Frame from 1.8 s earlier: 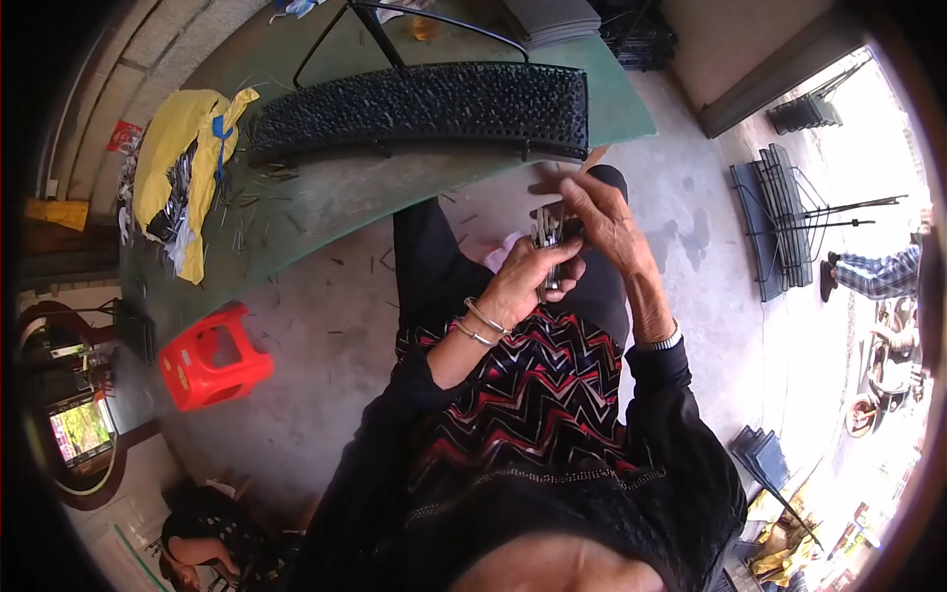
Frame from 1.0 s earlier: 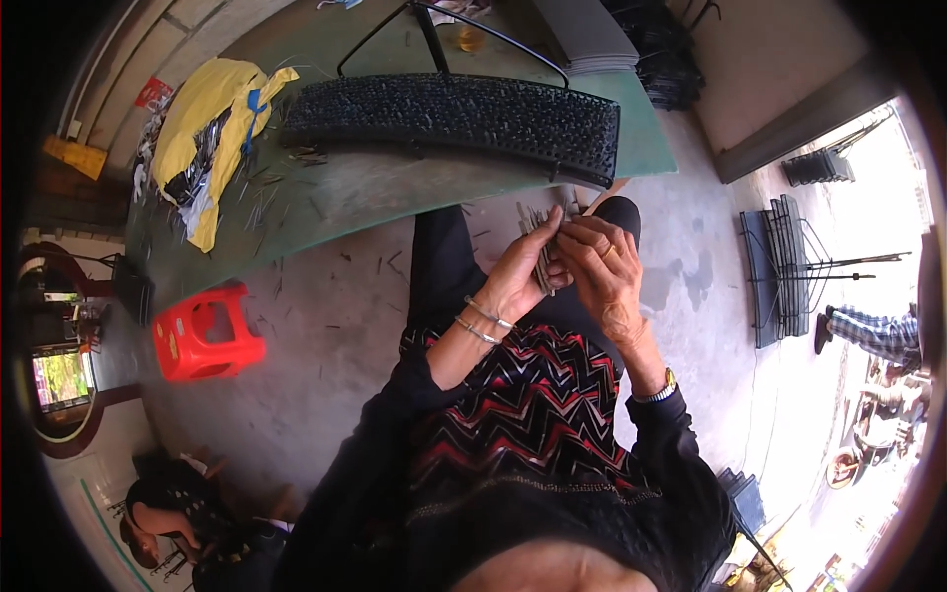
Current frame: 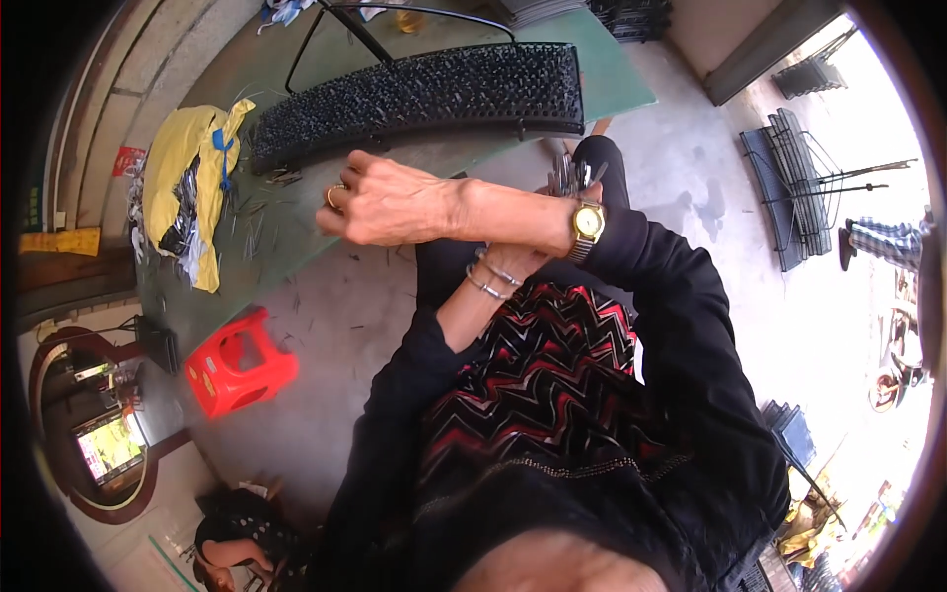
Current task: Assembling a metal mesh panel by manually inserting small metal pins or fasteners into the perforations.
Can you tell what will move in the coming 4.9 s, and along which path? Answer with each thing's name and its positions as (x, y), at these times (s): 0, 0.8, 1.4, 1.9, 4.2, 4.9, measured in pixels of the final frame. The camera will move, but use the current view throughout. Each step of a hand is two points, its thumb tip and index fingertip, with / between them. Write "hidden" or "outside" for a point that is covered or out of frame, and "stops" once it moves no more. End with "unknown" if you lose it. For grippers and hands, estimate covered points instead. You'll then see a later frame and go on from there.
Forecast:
bunch of small metal pins: (573, 178) (558, 174) (551, 180) (550, 185) hidden (803, 64)
black mesh rack with hooked pole: (422, 95) (422, 95) (422, 95) (422, 95) (482, 85) (754, 125)
left hand: (574, 228)/(594, 185) (555, 206)/(582, 194) (536, 187)/(566, 195) (559, 216)/(567, 202) outside (822, 72)/(806, 72)
right hand: (357, 224)/(349, 210) (368, 221)/(365, 208) (369, 230)/(365, 216) (375, 233)/(367, 219) outside (806, 102)/(800, 102)

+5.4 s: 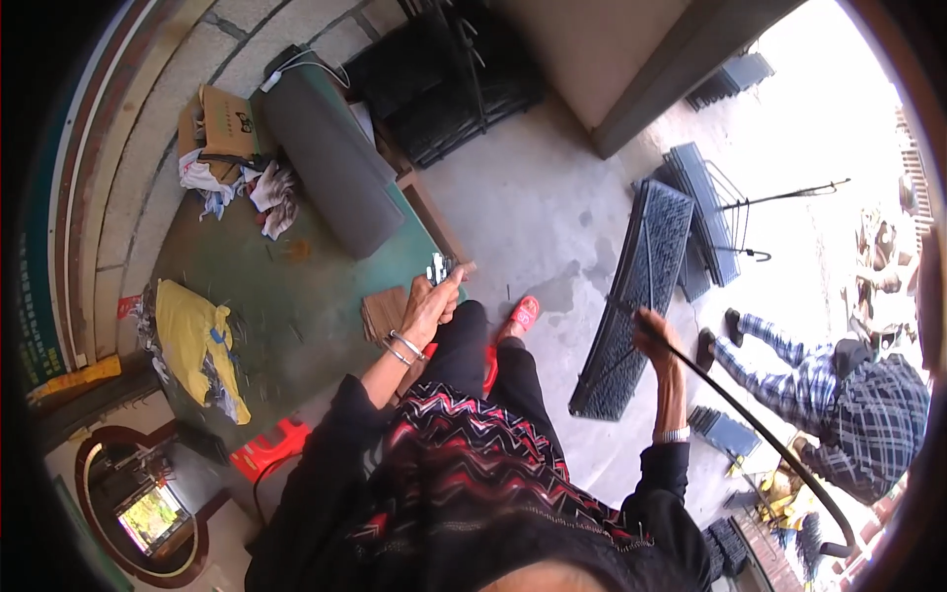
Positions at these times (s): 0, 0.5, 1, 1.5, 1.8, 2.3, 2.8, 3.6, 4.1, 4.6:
bunch of small metal pins: (440, 272) (432, 158) (422, 62) (445, 68) (447, 56) (484, 81) (520, 130) (533, 159) (536, 154) (520, 114)
black mesh rack with hooked pole: (636, 296) (621, 279) (609, 181) (583, 137) (578, 122) (570, 119) (538, 119) (503, 114) (492, 109) (485, 117)
bunch of black hooked mesh racks: (471, 118) (471, 118) (471, 118) (464, 116) (466, 108) (469, 114) (467, 130) (465, 141) (470, 136) (464, 129)
left hand: (464, 270)/(462, 284) (443, 139)/(449, 151) (431, 44)/(441, 46) (449, 54)/(455, 51) (457, 47)/(466, 42) (484, 70)/(498, 72) (526, 112)/(534, 115) (540, 140)/(547, 140) (541, 137)/(546, 137) (527, 102)/(529, 100)
right hand: (644, 310)/(637, 319) (626, 289)/(625, 301) (618, 196)/(612, 202) (591, 132)/(586, 138) (580, 114)/(579, 121) (561, 110)/(567, 119) (529, 111)/(536, 118) (499, 112)/(505, 115) (483, 106)/(492, 108) (484, 117)/(490, 119)

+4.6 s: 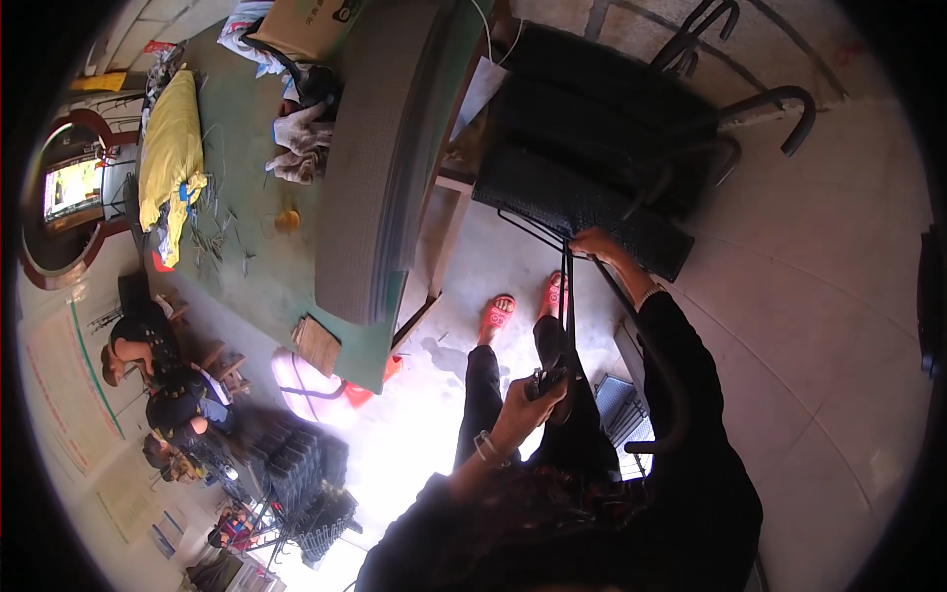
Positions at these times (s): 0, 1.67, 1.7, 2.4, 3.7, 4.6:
bunch of small metal pins: (545, 383) (524, 272) (517, 277) (427, 430) (381, 461) (373, 484)
black mesh rack with hooked pole: (584, 207) (569, 161) stops
black mesh rack with hooked pole: (591, 420) (591, 420) (591, 420) (591, 420) (571, 440) (561, 454)
bunch of black hooked mesh racks: (555, 200) (583, 145) stops
left hand: (560, 387)/(570, 376) (571, 240)/(575, 245) (554, 242)/(559, 247) (445, 419)/(451, 417) (395, 449)/(395, 459) (379, 473)/(385, 476)
right hand: (568, 244)/(571, 250) (540, 446)/(537, 444) (539, 453)/(535, 450) (561, 493)/(562, 484) (577, 512)/(576, 510) (575, 531)/(575, 522)

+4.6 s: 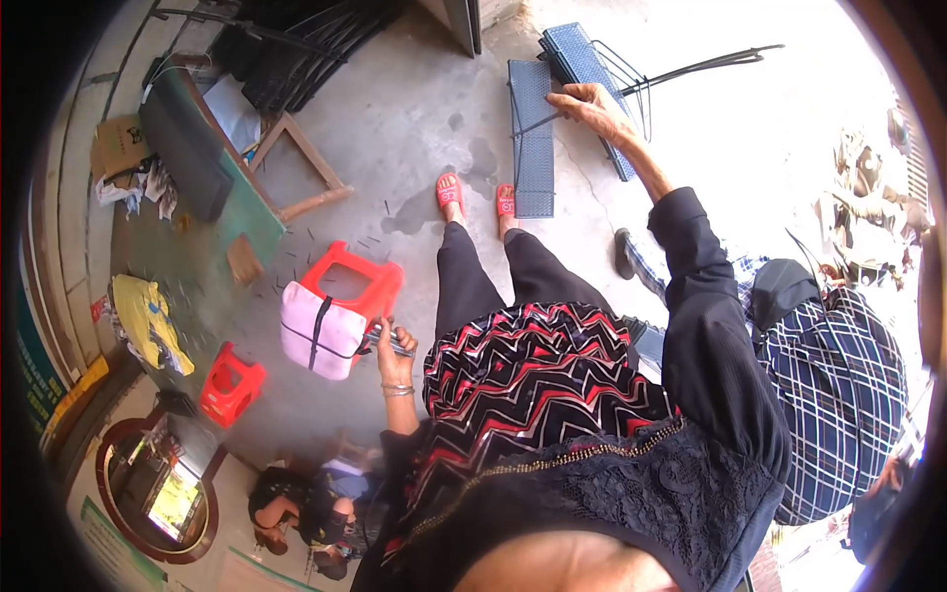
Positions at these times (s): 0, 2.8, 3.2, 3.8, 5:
bunch of small metal pins: (389, 340) (286, 172) (259, 192) (216, 291) (217, 288)
black mesh rack with hooked pole: (531, 139) (378, 177) (377, 199) (380, 237) (301, 258)
left hand: (377, 319)/(390, 320) (300, 153)/(291, 162) (271, 174)/(282, 199) (221, 268)/(237, 280) (223, 274)/(224, 283)

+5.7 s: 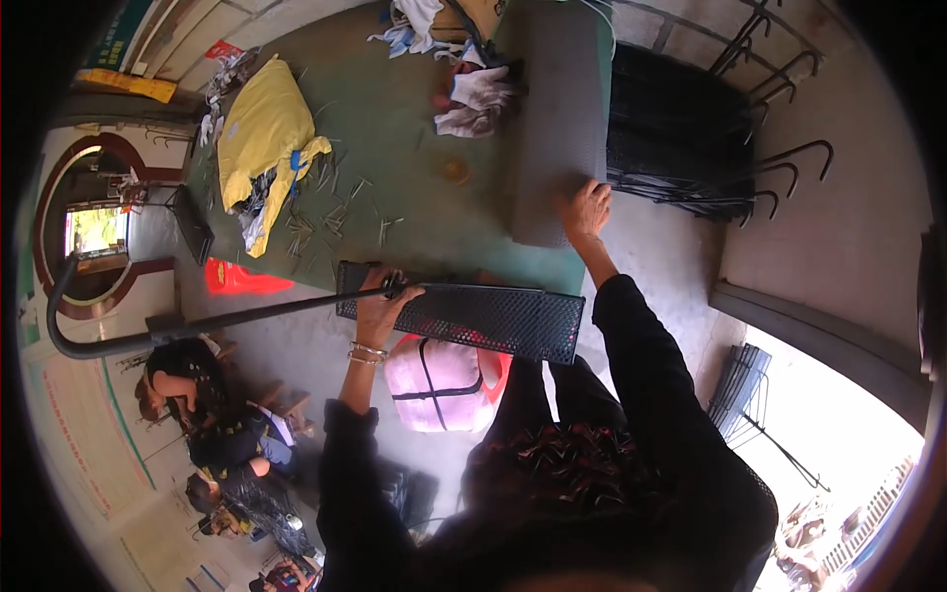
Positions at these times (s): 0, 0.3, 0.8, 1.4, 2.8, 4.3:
bunch of small metal pins: (392, 283) (374, 318) (507, 221) (506, 212) (473, 256) (377, 263)
gray perforated sheet: (564, 115) (564, 115) (564, 115) (558, 118) (532, 243) (725, 347)
left hand: (419, 288)/(401, 277) (403, 314)/(398, 328) (515, 216)/(509, 232) (522, 211)/(512, 226) (499, 267)/(478, 269) (401, 259)/(393, 265)
right hand: (560, 196)/(590, 182) (564, 191)/(595, 175) (574, 193)/(591, 187) (575, 191)/(587, 185) (616, 212)/(577, 213) (793, 392)/(792, 374)

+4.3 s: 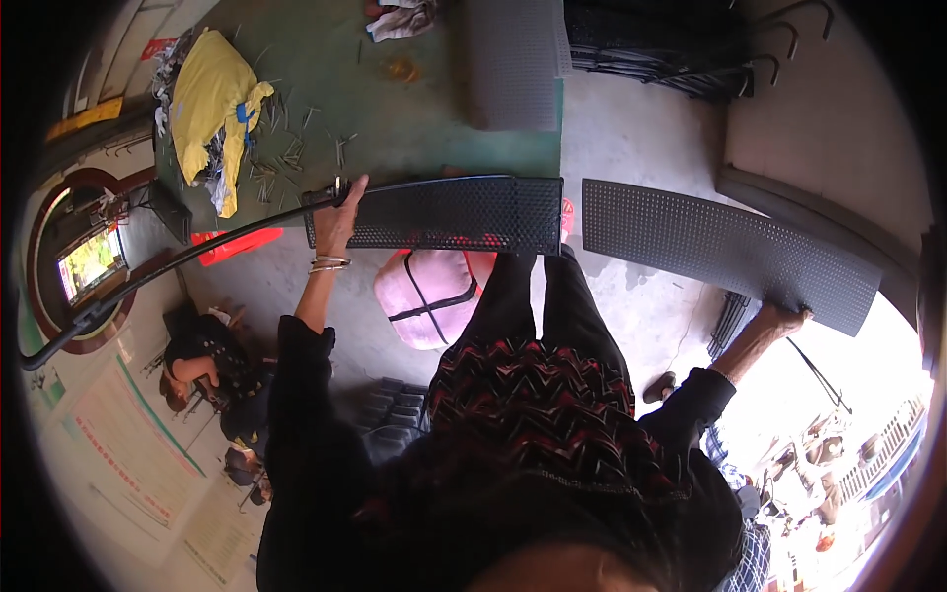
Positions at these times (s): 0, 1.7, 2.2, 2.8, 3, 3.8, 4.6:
bunch of small metal pins: (339, 191) (311, 194) (323, 189) (377, 217) (374, 219) (389, 210) (372, 219)
black mesh rack with hooked pole: (441, 215) (444, 226) (460, 232) (455, 232) (456, 240) (457, 232) (436, 228)
gray perforated sheet: (732, 244) (663, 267) (649, 262) (589, 255) (588, 262) (551, 252) (494, 240)
left hand: (363, 182)/(358, 189) (335, 184)/(347, 192) (340, 179)/(354, 187) (407, 219)/(399, 214) (403, 219)/(393, 218) (419, 213)/(409, 208) (404, 221)/(394, 217)
right hand: (808, 304)/(807, 283) (723, 323)/(719, 314) (681, 304)/(674, 287) (666, 296)/(660, 277) (666, 298)/(659, 280) (667, 301)/(648, 281) (627, 275)/(617, 264)

